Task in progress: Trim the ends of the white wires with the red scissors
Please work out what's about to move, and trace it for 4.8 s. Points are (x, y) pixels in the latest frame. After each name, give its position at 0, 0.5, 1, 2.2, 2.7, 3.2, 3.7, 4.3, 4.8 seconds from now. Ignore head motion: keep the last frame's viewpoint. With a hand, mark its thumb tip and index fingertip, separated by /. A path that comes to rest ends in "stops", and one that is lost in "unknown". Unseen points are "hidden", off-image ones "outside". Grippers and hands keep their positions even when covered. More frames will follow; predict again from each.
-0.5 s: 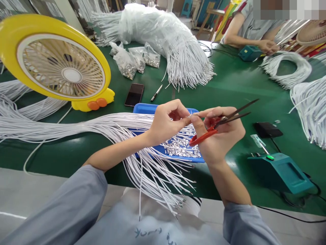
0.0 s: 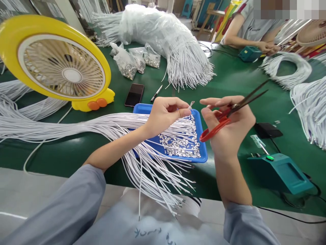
red-handled scissors: (226, 116) (222, 113) (220, 118) (224, 119) (228, 120) (231, 122) (239, 114) (207, 115) (196, 119)
white wire: (174, 114) (178, 119) (178, 121) (178, 122) (180, 125) (182, 128) (177, 118) (171, 114) (170, 113)
left hand: (198, 114)/(191, 112) (199, 115)/(194, 121) (201, 119)/(193, 123) (195, 116)/(190, 127) (195, 120)/(196, 122) (194, 124)/(194, 130) (193, 115)/(192, 118) (192, 101)/(189, 110) (192, 107)/(189, 115)
right hand: (202, 107)/(214, 106) (194, 112)/(209, 110) (192, 118)/(211, 115) (193, 119)/(213, 118) (196, 120)/(217, 121) (196, 125)/(219, 124) (206, 111)/(216, 106) (189, 117)/(199, 109) (184, 121)/(187, 111)

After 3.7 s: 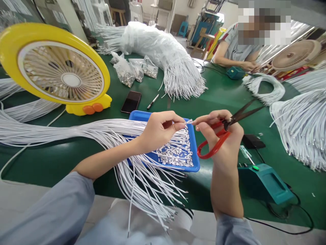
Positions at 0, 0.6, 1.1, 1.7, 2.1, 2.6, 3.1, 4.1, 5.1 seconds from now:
red-handled scissors: (225, 127) (199, 126) (189, 129) (189, 130) (221, 127) (210, 132) (213, 132) (211, 132) (200, 146)
white wire: (172, 127) (167, 123) (166, 123) (166, 123) (167, 120) (173, 130) (174, 129) (175, 131) (167, 196)
left hand: (186, 125)/(186, 128) (186, 113)/(183, 121) (186, 118)/(183, 125) (188, 122)/(185, 128) (181, 109)/(181, 113) (192, 130)/(188, 131) (192, 129)/(185, 130) (185, 126)/(184, 133) (186, 217)/(182, 206)
right hand: (198, 122)/(206, 118) (183, 127)/(191, 119) (178, 130)/(181, 120) (176, 132)/(178, 123) (195, 124)/(197, 118) (187, 127)/(198, 116) (188, 130)/(199, 120) (189, 130)/(198, 120) (193, 143)/(194, 137)

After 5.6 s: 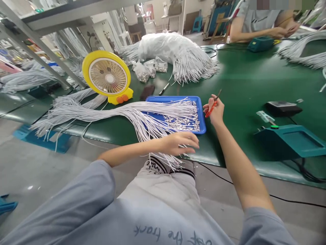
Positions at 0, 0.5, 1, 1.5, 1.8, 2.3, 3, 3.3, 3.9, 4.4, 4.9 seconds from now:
red-handled scissors: (214, 104) (219, 102) (220, 102) (206, 103) (201, 105) (197, 105) (196, 107) (194, 108) (191, 112) (195, 106) (195, 107)
white wire: hidden (167, 109) (179, 115) (178, 111) (177, 110) (177, 113) (175, 112) (175, 114) (173, 111) (176, 113) (177, 114)
left hand: (192, 149)/(196, 147) (167, 114)/(165, 116) (180, 117)/(178, 121) (185, 110)/(186, 113) (184, 110)/(185, 112) (184, 112)/(184, 114) (182, 110)/(181, 114) (183, 107)/(181, 113) (183, 105)/(181, 109) (187, 112)/(182, 116) (187, 112)/(183, 116)
right hand: (209, 96)/(210, 96) (217, 94)/(216, 98) (210, 99)/(217, 96) (193, 106)/(200, 100) (188, 108)/(194, 101) (185, 109)/(191, 103) (188, 106)/(189, 102) (186, 110)/(187, 103) (184, 113)/(185, 106) (185, 110)/(188, 103) (184, 111)/(189, 104)

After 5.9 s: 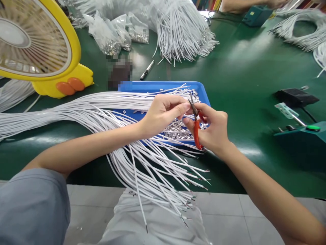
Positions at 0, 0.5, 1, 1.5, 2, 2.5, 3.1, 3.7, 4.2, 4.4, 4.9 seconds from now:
red-handled scissors: (196, 117) (196, 117) (230, 105) (229, 113) (223, 119) (227, 115) (219, 112) (223, 101) (229, 98) (233, 99) (231, 100)
white wire: (174, 113) (173, 114) (179, 114) (181, 118) (180, 122) (180, 120) (182, 116) (188, 171) hidden hidden hidden
left hand: (201, 103)/(188, 118) (198, 106)/(187, 120) (205, 111)/(192, 119) (207, 123)/(195, 122) (209, 126)/(190, 129) (200, 124)/(189, 120) (203, 116)/(194, 121) (208, 184)/(200, 176) outside/(203, 228) (179, 112)/(174, 115) (157, 106)/(157, 110)
right hand: (183, 120)/(184, 107) (181, 123)/(181, 111) (200, 109)/(208, 95) (197, 116)/(210, 98) (196, 116)/(208, 104) (198, 114)/(212, 100) (193, 112)/(206, 98) (208, 96)/(214, 89) (217, 92)/(222, 87) stops

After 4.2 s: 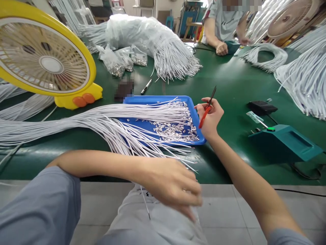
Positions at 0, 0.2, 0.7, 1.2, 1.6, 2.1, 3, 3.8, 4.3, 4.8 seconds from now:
red-handled scissors: (207, 108) (210, 108) (208, 110) (207, 111) (207, 110) (213, 109) (207, 113) (200, 117) (188, 120) (184, 120)
white wire: hidden hidden hidden hidden (163, 111) (182, 120) (174, 120) (172, 120) (169, 119) (168, 120)
left hand: (196, 212)/(191, 198) (172, 118)/(169, 121) (156, 114)/(156, 118) (155, 115)/(156, 119) (157, 116)/(157, 117) (184, 123)/(176, 128) (184, 121)/(185, 123) (184, 119)/(180, 121) (182, 114)/(176, 123) (179, 114)/(177, 120)
right hand: (199, 104)/(202, 101) (200, 104)/(203, 101) (199, 104)/(202, 101) (197, 106)/(200, 103) (197, 105)/(200, 103) (202, 105)/(206, 102) (191, 112)/(195, 106) (184, 116)/(190, 111) (176, 121)/(180, 109) (174, 124)/(177, 112)

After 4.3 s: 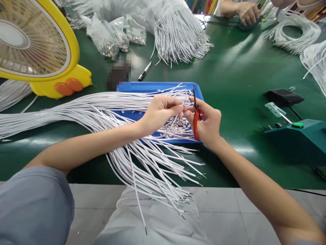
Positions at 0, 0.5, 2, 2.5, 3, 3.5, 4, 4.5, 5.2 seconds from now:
red-handled scissors: (196, 114) (191, 113) (219, 111) (219, 111) (221, 110) (216, 111) (213, 105) (215, 99) (219, 99)
white wire: (172, 112) (170, 113) (176, 116) (178, 120) (176, 120) (176, 118) (179, 123) (197, 192) (195, 213)
left hand: (189, 106)/(181, 118) (185, 105)/(182, 114) (193, 117)/(191, 120) (199, 120)/(190, 129) (194, 122)/(187, 121) (194, 121)/(186, 118) (202, 124)/(192, 128) (214, 207)/(204, 193) (213, 238)/(193, 208)
right hand: (181, 114)/(186, 99) (178, 118)/(182, 102) (192, 114)/(203, 100) (191, 114)/(204, 103) (199, 108)/(205, 99) (191, 111)/(201, 99) (193, 105)/(203, 97) (201, 95)/(208, 91) (203, 94)/(211, 89)

